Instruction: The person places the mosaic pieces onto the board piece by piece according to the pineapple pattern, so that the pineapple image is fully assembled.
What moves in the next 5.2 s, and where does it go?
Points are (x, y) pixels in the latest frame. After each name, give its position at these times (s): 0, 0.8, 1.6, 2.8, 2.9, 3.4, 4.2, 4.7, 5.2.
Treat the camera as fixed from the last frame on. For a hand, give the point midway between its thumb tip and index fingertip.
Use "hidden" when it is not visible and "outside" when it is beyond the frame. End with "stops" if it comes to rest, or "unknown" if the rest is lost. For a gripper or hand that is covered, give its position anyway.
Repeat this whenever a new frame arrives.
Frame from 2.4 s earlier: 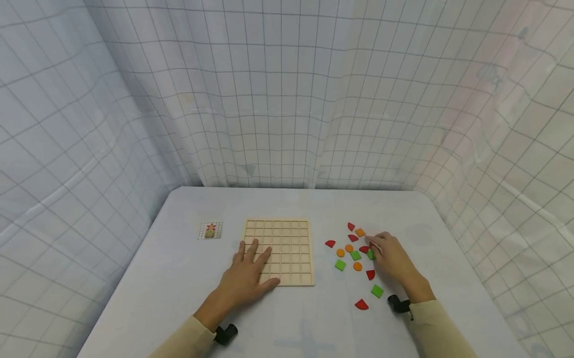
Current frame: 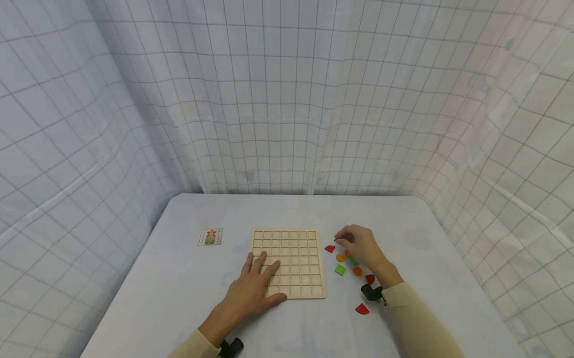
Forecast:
red triangle piece: (336, 240) (291, 240) (287, 244) stops
right hand: (327, 241) (283, 238) (276, 244) (313, 239) (319, 237) (341, 235) (347, 241) (347, 241) (340, 235)

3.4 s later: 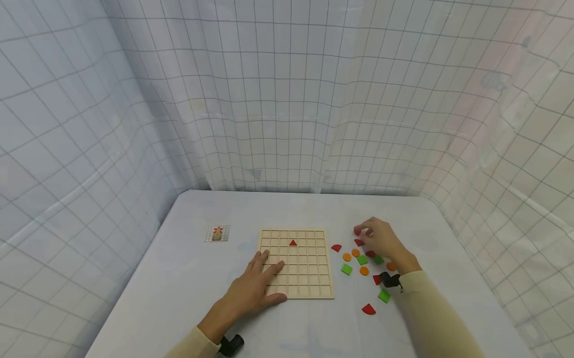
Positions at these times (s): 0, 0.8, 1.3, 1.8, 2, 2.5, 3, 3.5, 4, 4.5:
orange square piece: (367, 238) (366, 239) (366, 239) (359, 234) (352, 235) (332, 236) (309, 239) (296, 244) (293, 248) (293, 250)
right hand: (347, 234) (354, 241) (353, 241) (346, 235) (341, 234) (320, 236) (299, 240) (285, 244) (283, 245) (283, 248)

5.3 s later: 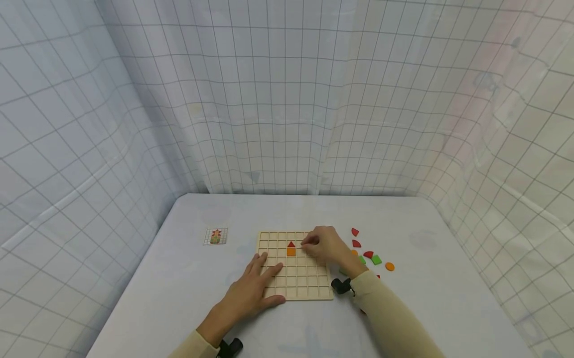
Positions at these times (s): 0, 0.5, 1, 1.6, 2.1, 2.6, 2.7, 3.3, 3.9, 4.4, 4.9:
red quarter-circle piece: (355, 232) hidden hidden (354, 231) (353, 232) (350, 230) (349, 230) (331, 236) (313, 245) (305, 250) (302, 252)
right hand: (293, 247) (312, 237) (335, 230) (343, 231) (342, 234) (339, 232) (338, 232) (321, 237) (302, 246) (293, 252) (292, 252)

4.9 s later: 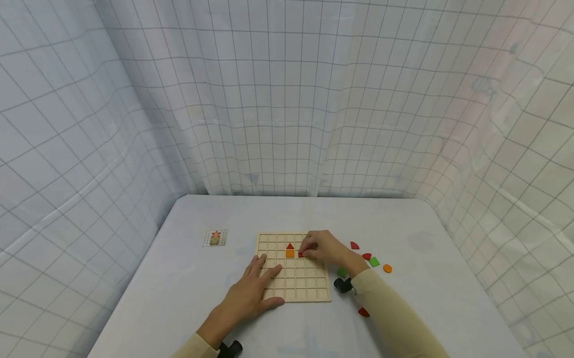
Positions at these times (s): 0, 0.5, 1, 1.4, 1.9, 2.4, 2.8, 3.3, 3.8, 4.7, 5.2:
red quarter-circle piece: (333, 250) (333, 250) (333, 250) (333, 250) (333, 250) (331, 247) (331, 247) (328, 242) (313, 243) (288, 248) (282, 252)
right hand: (291, 254) (288, 253) (288, 253) (299, 248) (318, 245) (321, 250) (320, 250) (317, 244) (303, 244) (278, 251) (272, 254)

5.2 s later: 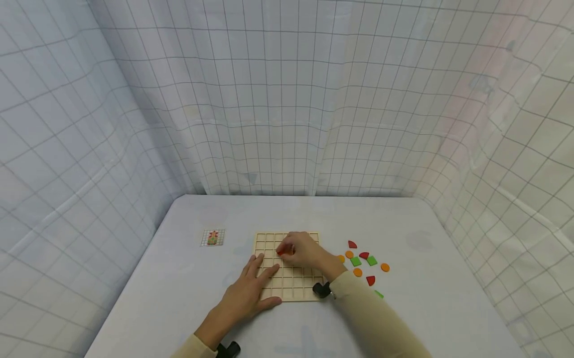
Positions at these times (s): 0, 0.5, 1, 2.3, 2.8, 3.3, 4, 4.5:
orange circle piece: (341, 259) (341, 259) (341, 259) (341, 259) (341, 259) (341, 259) (337, 257) (320, 257)
right hand: (270, 255) (267, 257) (268, 254) (308, 246) (332, 255) (330, 259) (326, 257) (309, 257)

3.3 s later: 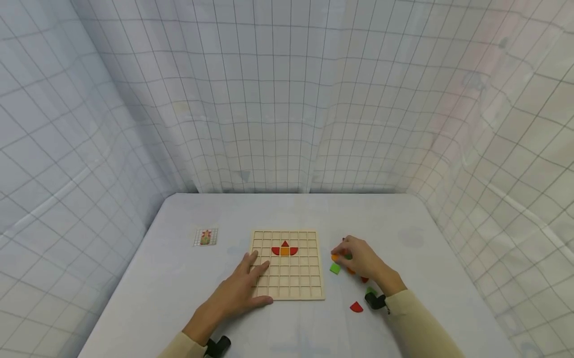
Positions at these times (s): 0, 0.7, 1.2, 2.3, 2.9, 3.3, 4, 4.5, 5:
orange circle piece: (335, 257) (331, 255) (314, 255) (288, 261) stops
right hand: (324, 257) (320, 255) (303, 256) (278, 264) (277, 262) (280, 262) (310, 256) (329, 254) (338, 247)

